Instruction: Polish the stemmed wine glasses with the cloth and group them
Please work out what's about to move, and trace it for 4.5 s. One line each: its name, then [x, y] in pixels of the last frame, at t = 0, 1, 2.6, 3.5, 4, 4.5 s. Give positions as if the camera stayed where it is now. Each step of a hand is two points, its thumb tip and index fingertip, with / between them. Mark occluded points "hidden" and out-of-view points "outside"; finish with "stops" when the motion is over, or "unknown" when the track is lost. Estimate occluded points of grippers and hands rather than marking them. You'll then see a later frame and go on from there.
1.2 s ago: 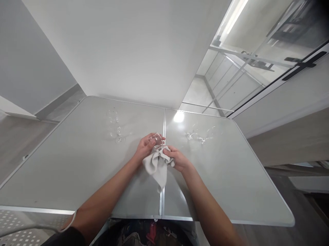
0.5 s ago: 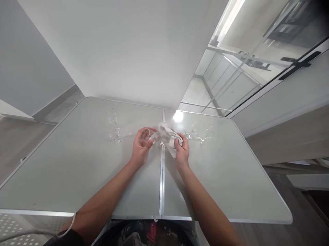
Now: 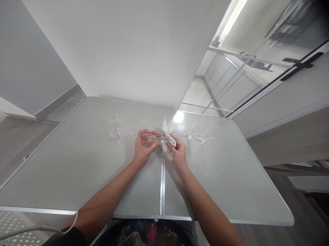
white polishing cloth: [169, 143] [163, 146] hidden [213, 155] [175, 138] [147, 148]
clear stemmed wine glass: [152, 139] [147, 137] hidden [223, 142] [225, 140] [225, 140]
clear stemmed wine glass: [116, 135] [116, 135] [116, 135] [116, 135] [116, 135] [134, 128]
left hand: [160, 144]/[150, 135] [156, 140]/[145, 132] [160, 149]/[154, 136] [161, 145]/[161, 148] [162, 143]/[163, 149] [150, 135]/[152, 138]
right hand: [167, 143]/[167, 136] [165, 145]/[162, 141] unknown

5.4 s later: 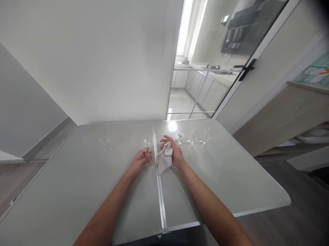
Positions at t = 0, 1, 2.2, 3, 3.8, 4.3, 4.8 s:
white polishing cloth: [164, 159] [165, 140] [162, 158] [161, 152] [163, 154] [165, 150] [165, 140]
clear stemmed wine glass: [147, 148] [153, 146] [158, 161] [158, 153] [160, 155] [161, 153] [156, 149]
left hand: [151, 154]/[151, 155] [149, 156]/[148, 150] [155, 160]/[157, 172] [158, 160]/[156, 158] [158, 162]/[155, 166] [159, 160]/[158, 162] [155, 157]/[156, 152]
right hand: [170, 141]/[163, 139] [167, 143]/[166, 139] [164, 159]/[158, 148] [162, 149]/[159, 141] [164, 151]/[158, 146] [169, 146]/[166, 139] [172, 142]/[169, 139]

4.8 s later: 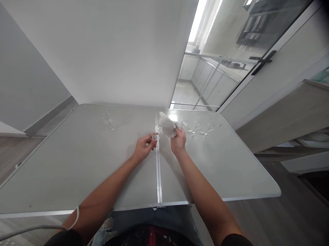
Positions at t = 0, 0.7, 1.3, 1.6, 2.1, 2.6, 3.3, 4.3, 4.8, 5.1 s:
white polishing cloth: [168, 125] [164, 134] [160, 138] [168, 142] [153, 136] [169, 141] [154, 144] [155, 143] [154, 143] [156, 139]
clear stemmed wine glass: [158, 133] [155, 131] [158, 138] [164, 142] [152, 139] [165, 143] [150, 130] [145, 134] [144, 136] [148, 137]
left hand: [156, 139]/[157, 135] [154, 135]/[156, 143] [156, 144]/[155, 147] [160, 147]/[156, 149] [154, 140]/[153, 147] [161, 147]/[158, 149] [154, 138]/[153, 145] [149, 130]/[148, 134] [150, 132]/[146, 131] [156, 139]/[151, 132]
right hand: [175, 127]/[172, 124] [170, 129]/[162, 130] [158, 139]/[156, 136] [165, 133]/[163, 140] [155, 138]/[151, 130] [166, 133]/[163, 138] [157, 137]/[154, 133] [157, 140]/[156, 136] [155, 145]/[155, 144] [158, 140]/[155, 136]

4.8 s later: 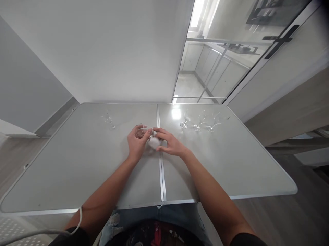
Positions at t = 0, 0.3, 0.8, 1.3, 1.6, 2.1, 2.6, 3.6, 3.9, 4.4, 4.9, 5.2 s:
white polishing cloth: [155, 141] [158, 136] [155, 142] [171, 128] [165, 131] [167, 132] [167, 133] [164, 144] [188, 147] [190, 146] [193, 151] [179, 160]
clear stemmed wine glass: [144, 133] [149, 135] [148, 135] [149, 131] [148, 128] [149, 129] [153, 134] [156, 135] [187, 130] [192, 131] [193, 133] [192, 135]
left hand: [151, 130]/[147, 128] [158, 136]/[152, 129] [154, 132]/[149, 130] [150, 131]/[148, 126] [151, 131]/[145, 124] [152, 132]/[145, 125] [159, 138]/[151, 127] [161, 140]/[153, 129] [135, 125]/[136, 125] [115, 120]/[97, 122] [113, 121]/[85, 119] [113, 121]/[97, 118]
right hand: [156, 143]/[157, 142] [160, 137]/[157, 133] [158, 140]/[156, 140] [175, 127]/[174, 124] [165, 132]/[167, 126] [167, 134]/[165, 132] [168, 136]/[164, 131] [163, 138]/[162, 137] [187, 135]/[187, 136] [191, 136]/[191, 137] [191, 142]/[197, 141] [182, 160]/[181, 153]

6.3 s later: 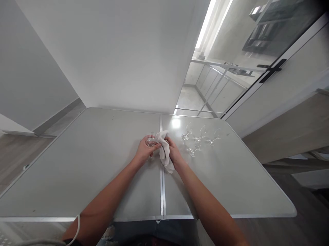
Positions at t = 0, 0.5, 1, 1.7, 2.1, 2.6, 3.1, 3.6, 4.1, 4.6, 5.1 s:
white polishing cloth: [165, 151] [159, 150] [166, 149] [167, 143] [172, 143] [168, 143] [166, 143] [168, 145] [171, 147] stops
clear stemmed wine glass: [152, 141] [149, 140] [150, 140] [159, 147] [164, 145] [162, 145] [162, 146] [163, 146] [164, 147] [165, 147] [162, 146]
left hand: [161, 144]/[155, 138] [155, 144]/[152, 135] [152, 145]/[151, 135] [157, 153]/[158, 140] [161, 152]/[160, 139] stops
right hand: [162, 141]/[160, 139] [160, 148]/[156, 144] [175, 139]/[174, 139] [162, 148]/[162, 137] [167, 147]/[165, 138] [166, 147]/[163, 139] [166, 146]/[163, 140] [169, 144]/[165, 138] [173, 142]/[166, 143] [175, 139]/[168, 141] [174, 140]/[168, 138]

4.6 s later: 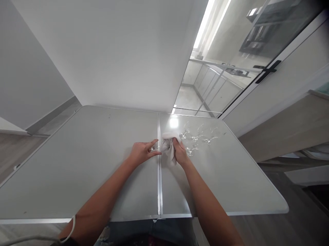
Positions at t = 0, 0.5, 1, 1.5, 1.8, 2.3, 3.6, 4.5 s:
white polishing cloth: [170, 147] [170, 145] [178, 136] [167, 142] [156, 139] [163, 150] [166, 149] [157, 146]
clear stemmed wine glass: [162, 146] [160, 145] [150, 135] [162, 140] [156, 143] [157, 145] [159, 149] [151, 137]
left hand: [160, 153]/[157, 141] [160, 152]/[156, 140] [154, 140]/[151, 141] [160, 143]/[160, 152] [156, 148]/[153, 152] [155, 152]/[149, 156] [164, 155]/[157, 160] [154, 142]/[152, 151]
right hand: [173, 138]/[165, 140] [172, 139]/[166, 137] [184, 133]/[178, 129] [172, 138]/[165, 134] [162, 148]/[154, 146] [160, 152]/[161, 140] [165, 145]/[165, 148] [156, 149]/[153, 146]

